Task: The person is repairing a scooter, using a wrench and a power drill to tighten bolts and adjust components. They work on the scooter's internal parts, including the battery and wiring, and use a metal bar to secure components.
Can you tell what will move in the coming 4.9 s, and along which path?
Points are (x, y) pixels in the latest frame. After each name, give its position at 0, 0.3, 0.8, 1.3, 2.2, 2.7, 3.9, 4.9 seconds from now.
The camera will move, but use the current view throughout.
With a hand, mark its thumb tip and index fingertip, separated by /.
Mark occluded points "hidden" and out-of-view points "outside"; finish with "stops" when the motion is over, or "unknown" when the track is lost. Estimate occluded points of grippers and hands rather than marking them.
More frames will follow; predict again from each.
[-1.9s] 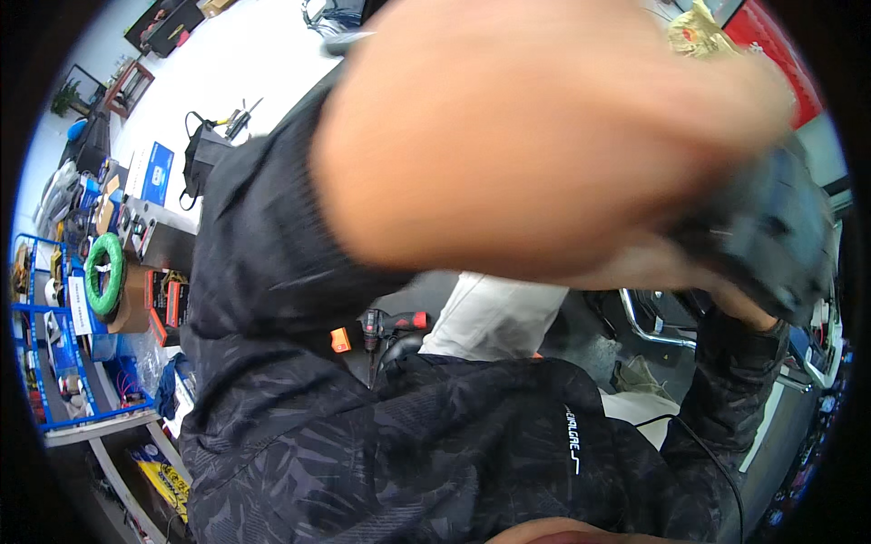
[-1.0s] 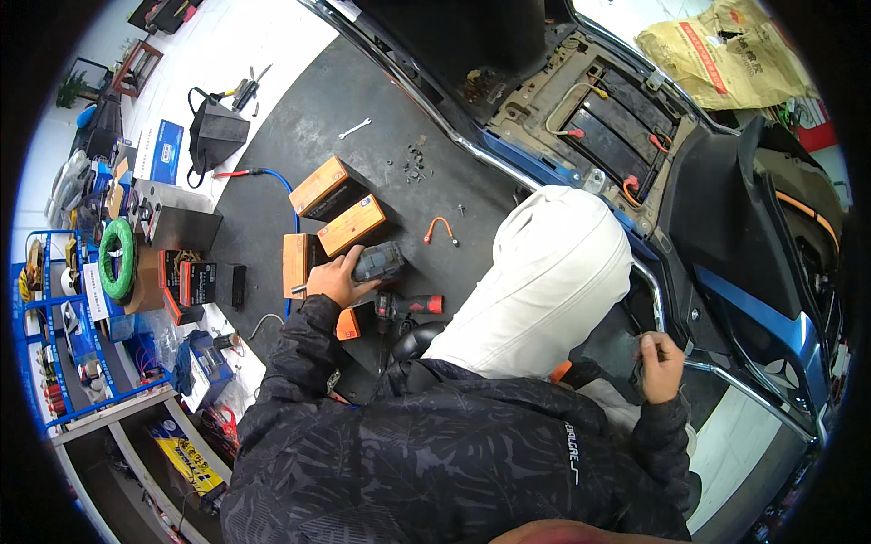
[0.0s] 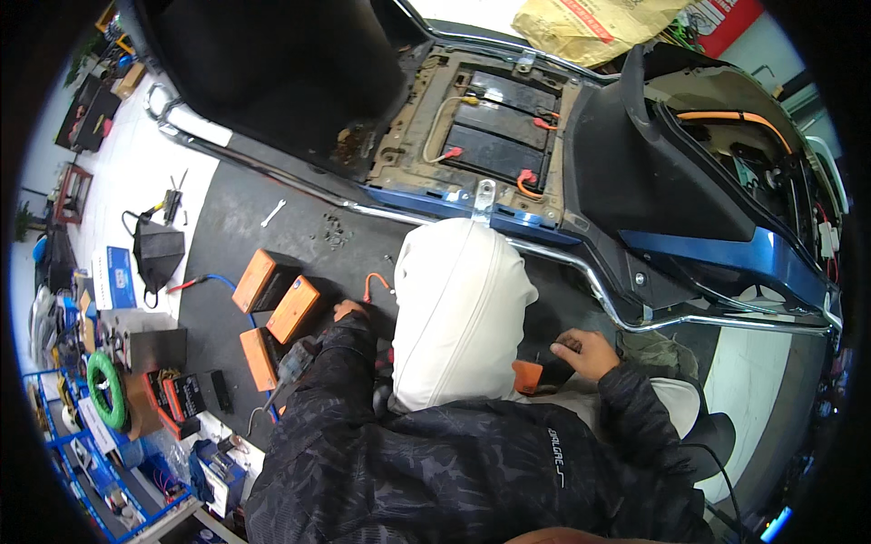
red metal battery hold-down bar: hidden hidden hidden hidden (380, 484) (380, 484) (379, 471) (347, 499)
left hand: (361, 309)/(350, 307) (355, 309)/(345, 307) (353, 315)/(347, 317) (363, 305)/(352, 306) (281, 423)/(286, 424) (280, 458)/(276, 456) (387, 467)/(393, 473) (360, 507)/(364, 514)
right hand: (555, 348)/(561, 345) (562, 355)/(570, 354) (558, 355)/(554, 344) (602, 348)/(600, 343) (358, 184)/(363, 168) (452, 184)/(457, 181) (389, 202)/(395, 189) (353, 241)/(369, 227)

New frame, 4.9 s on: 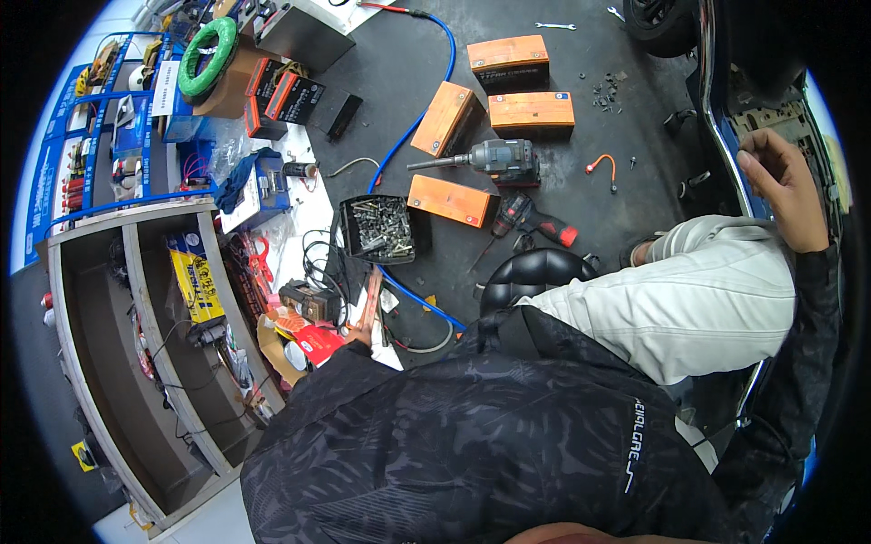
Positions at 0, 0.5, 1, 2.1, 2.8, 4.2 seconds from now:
red metal battery hold-down bar: (369, 307) (270, 219) hidden (809, 197) (794, 195) (791, 207)
left hand: (367, 321)/(361, 329) (280, 242)/(279, 256) (644, 94)/(621, 62) (774, 193)/(770, 163) (775, 201)/(764, 171) (792, 215)/(786, 194)
right hand: (739, 155)/(745, 160) (819, 277)/(825, 255) (791, 438)/(805, 421) (757, 372)/(759, 367) (752, 355)/(750, 349) (751, 250)/(736, 251)

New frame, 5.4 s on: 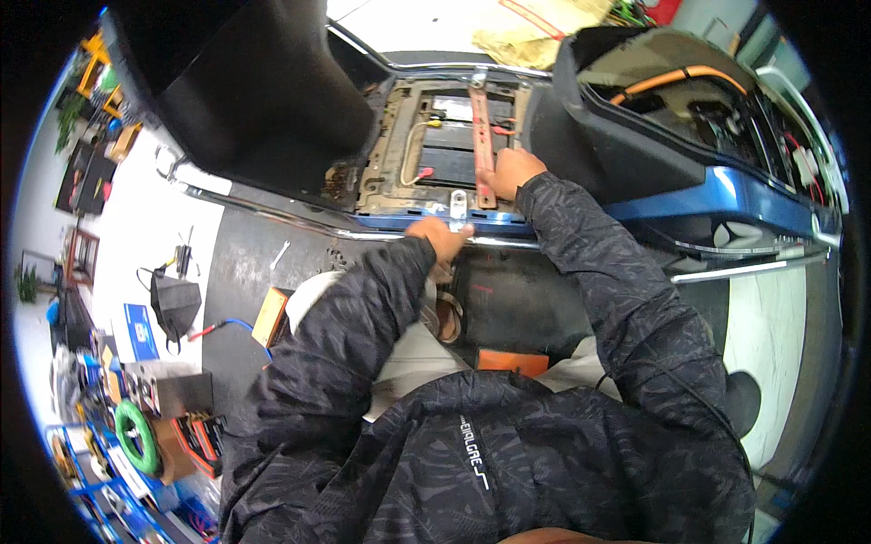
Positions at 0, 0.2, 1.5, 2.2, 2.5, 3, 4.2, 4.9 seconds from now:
red metal battery hold-down bar: (482, 144) (480, 145) (467, 136) (469, 142) (468, 139) (473, 121) (490, 155) (489, 154)
left hand: (473, 233)/(437, 249) (453, 225)/(446, 243) (417, 204)/(428, 225) (425, 208)/(431, 231) (482, 226)/(488, 247) (500, 141)/(487, 146) (471, 95)/(467, 95) (478, 99)/(476, 98)
right hand: (481, 174)/(503, 172) (474, 167)/(497, 162) (458, 177)/(477, 171) (466, 174)/(486, 167) (476, 169)/(487, 159) (529, 181)/(534, 190) (487, 98)/(493, 95) (487, 98)/(491, 95)

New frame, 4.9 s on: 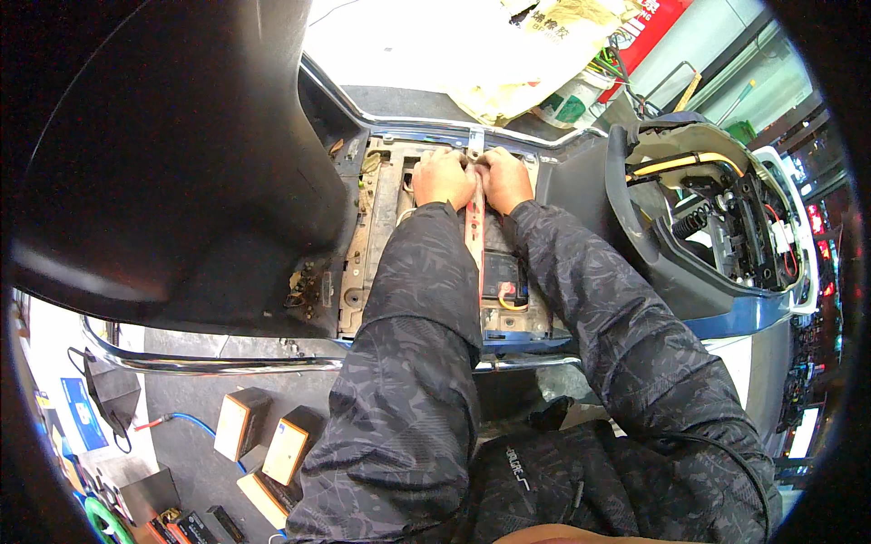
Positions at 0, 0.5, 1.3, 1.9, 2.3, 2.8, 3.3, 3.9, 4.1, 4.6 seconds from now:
left hand: (469, 167)/(463, 164) (471, 173)/(465, 167) (472, 172)/(464, 167) (472, 171)/(463, 168) (472, 171)/(464, 167) (473, 170)/(460, 169) (462, 153)/(453, 149) (458, 150)/(437, 135) stops

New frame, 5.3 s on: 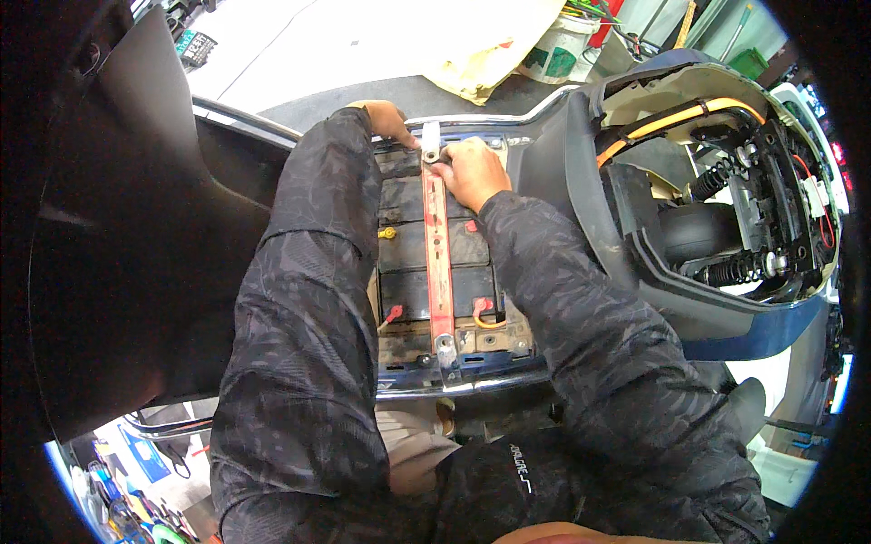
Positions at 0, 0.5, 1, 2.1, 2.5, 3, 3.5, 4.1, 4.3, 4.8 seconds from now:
left hand: (415, 149)/(397, 131) (424, 145)/(405, 122) (425, 136)/(405, 131) (399, 385)/(389, 365) (453, 349)/(439, 329) (505, 300)/(502, 266) (403, 126)/(394, 115) (399, 151)/(391, 142) (410, 152)/(404, 144) (445, 162)/(437, 153)
right hand: (436, 168)/(445, 160) (432, 162)/(452, 160) (434, 246)/(443, 233) (449, 312)/(443, 297) (451, 339)/(449, 315) (568, 386)/(589, 363) (550, 413)/(548, 402) (449, 234)/(460, 226) (448, 136)/(470, 132) (445, 136)/(459, 117)

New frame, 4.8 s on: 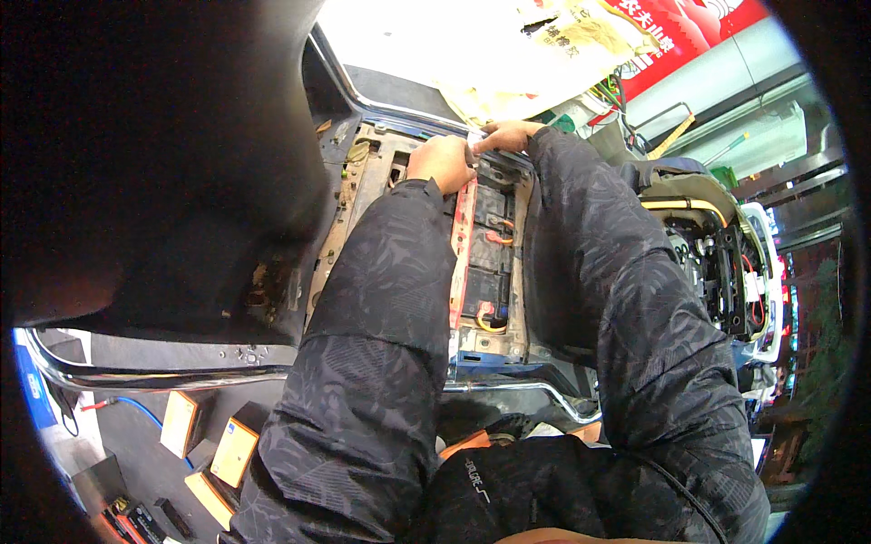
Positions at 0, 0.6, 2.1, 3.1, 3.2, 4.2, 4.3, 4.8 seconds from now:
left hand: (471, 172)/(464, 162) (466, 174)/(461, 167) (462, 170)/(456, 160) (456, 169)/(446, 158) (456, 169)/(445, 158) (464, 132)/(446, 122) (464, 128)/(444, 124) (466, 113)/(443, 129)
right hand: (469, 151)/(479, 140) (456, 151)/(475, 137) (458, 186)/(471, 170) (459, 184)/(459, 176) (459, 184)/(459, 176) (466, 174)/(473, 178) (468, 175)/(474, 175) (469, 173)/(479, 161)

